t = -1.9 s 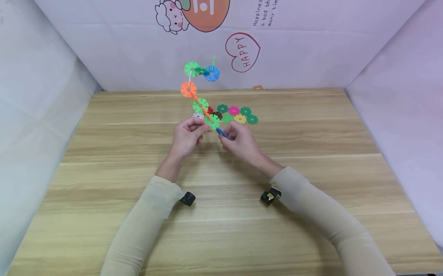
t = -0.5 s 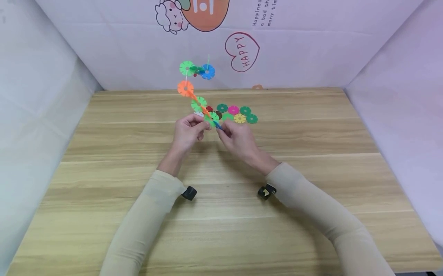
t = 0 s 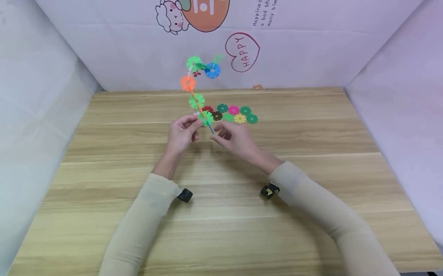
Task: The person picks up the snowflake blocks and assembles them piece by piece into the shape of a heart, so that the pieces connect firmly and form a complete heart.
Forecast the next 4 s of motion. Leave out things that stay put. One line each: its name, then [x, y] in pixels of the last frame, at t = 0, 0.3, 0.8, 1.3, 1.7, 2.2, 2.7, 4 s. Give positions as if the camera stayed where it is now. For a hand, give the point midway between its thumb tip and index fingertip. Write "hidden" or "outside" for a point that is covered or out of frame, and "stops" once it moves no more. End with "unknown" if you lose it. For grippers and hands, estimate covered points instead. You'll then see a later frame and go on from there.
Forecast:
chain of interlocked snowflake blocks: [188, 84] [180, 84] [179, 86] [190, 91] [189, 92] [196, 95] [196, 85] [177, 90]
left hand: [207, 120] [202, 123] [197, 126] [192, 129] [190, 131] [195, 133] [198, 122] [202, 112]
right hand: [218, 135] [239, 128] [259, 121] [261, 120] [256, 118] [233, 101] [231, 98] [258, 113]

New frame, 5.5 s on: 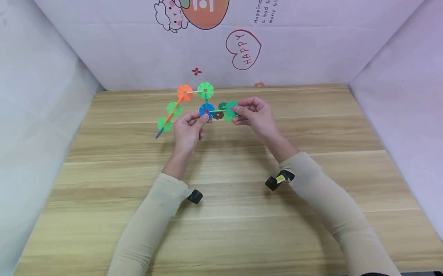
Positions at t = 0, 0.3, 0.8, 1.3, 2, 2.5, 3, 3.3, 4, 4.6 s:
chain of interlocked snowflake blocks: [185, 93] [183, 93] [185, 94] [185, 96] [190, 100] [193, 94] [187, 94] [185, 95] [184, 96] [190, 108]
dark green snowflake block: [232, 110] [230, 112] [230, 113] [232, 110] [235, 112] [236, 113] [230, 107] [227, 108] [228, 106] [235, 96]
left hand: [210, 115] [210, 117] [211, 118] [214, 117] [219, 119] [220, 117] [216, 114] [214, 115] [215, 114] [230, 130]
right hand: [241, 106] [239, 108] [237, 109] [240, 107] [244, 109] [245, 112] [253, 103] [253, 114] [239, 109] [242, 97]

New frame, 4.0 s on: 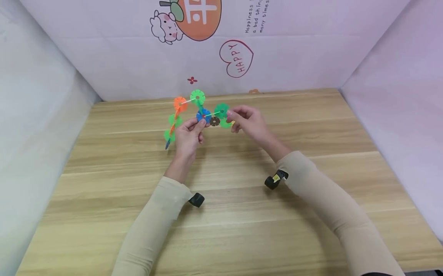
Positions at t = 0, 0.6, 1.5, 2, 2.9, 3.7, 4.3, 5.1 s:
chain of interlocked snowflake blocks: [180, 103] [185, 115] [197, 163] [196, 171] [199, 174] [199, 173] [191, 173] [181, 168]
dark green snowflake block: [222, 112] [228, 102] [215, 121] [206, 128] [208, 131] stops
yellow snowflake block: [237, 123] [237, 123] [237, 123] [237, 123] [235, 133] [221, 128] [219, 131] [215, 134]
left hand: [211, 120] [224, 134] [215, 121] [207, 128] stops
right hand: [233, 114] [236, 103] [227, 117] [245, 122] [241, 135] [230, 129] [227, 133] [222, 137]

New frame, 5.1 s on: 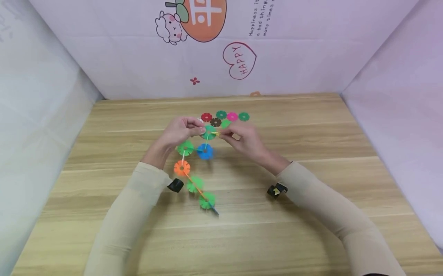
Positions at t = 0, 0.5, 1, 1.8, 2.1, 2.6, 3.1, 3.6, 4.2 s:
chain of interlocked snowflake blocks: [182, 168] [173, 154] [174, 132] [235, 78] [239, 79] [237, 81] [231, 73] [227, 70] [232, 71]
dark green snowflake block: [209, 133] [214, 135] [222, 138] [263, 112] [265, 113] [261, 115] [253, 113] [246, 116] [244, 120]
yellow snowflake block: [217, 134] [221, 141] [225, 148] [259, 121] [261, 122] [257, 122] [247, 122] [240, 125] [238, 127]
white snowflake block: hidden hidden hidden [200, 123] [200, 123] [200, 140] [223, 140] [230, 135] [226, 135]
left hand: [210, 130] [216, 131] [230, 127] [207, 127] [204, 126] [204, 140] [226, 143] [233, 137] [229, 137]
right hand: [224, 137] [225, 134] [231, 140] [269, 118] [270, 118] [266, 119] [259, 120] [252, 123] [248, 127]

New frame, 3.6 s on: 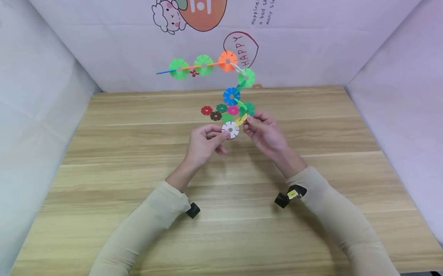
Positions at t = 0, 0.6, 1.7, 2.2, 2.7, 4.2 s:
chain of interlocked snowflake blocks: [228, 61] [233, 63] [240, 64] [220, 61] [217, 61] [231, 58]
dark green snowflake block: [247, 110] [245, 114] [247, 115] [247, 108] [252, 100] [265, 93]
yellow snowflake block: [242, 120] [239, 121] [240, 123] [242, 117] [248, 110] [262, 103]
white snowflake block: [230, 130] [227, 130] [228, 131] [234, 126] [242, 120] [257, 113]
brown snowflake block: [216, 116] [216, 116] [216, 116] [216, 116] [216, 116] [220, 134]
left hand: [233, 133] [230, 132] [231, 133] [238, 129] [243, 126] [222, 134]
right hand: [253, 118] [249, 121] [249, 127] [248, 121] [250, 123] [263, 115]

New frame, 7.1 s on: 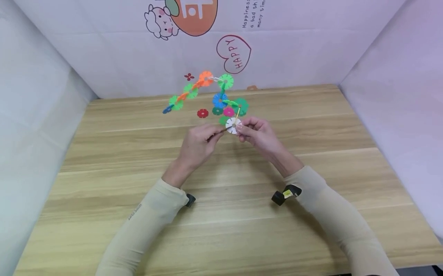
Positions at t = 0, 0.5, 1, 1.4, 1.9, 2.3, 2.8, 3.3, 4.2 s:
chain of interlocked snowflake blocks: [206, 79] [209, 78] [234, 65] [232, 66] [224, 70] [225, 64] [219, 63] [216, 66] [211, 70]
dark green snowflake block: [240, 107] [243, 106] [265, 96] [262, 97] [257, 101] [257, 100] [253, 99] [251, 101] [248, 102]
yellow snowflake block: [237, 114] [241, 114] [260, 105] [259, 107] [254, 110] [255, 111] [251, 111] [249, 112] [245, 113]
white snowflake block: [233, 126] [237, 124] [254, 115] [253, 117] [249, 119] [249, 120] [245, 120] [243, 121] [239, 122]
brown snowflake block: [224, 130] [227, 130] [244, 118] [243, 120] [239, 124] [240, 126] [236, 126] [235, 127] [232, 128]
red snowflake block: [203, 113] [203, 113] [203, 113] [207, 119] [212, 143] [216, 144] [222, 131] stops
left hand: [230, 134] [230, 134] [221, 127] [220, 131] [217, 143] [221, 143] [225, 132] stops
right hand: [243, 129] [247, 127] [263, 117] [262, 119] [258, 122] [256, 122] [252, 121] [251, 122] [246, 124]

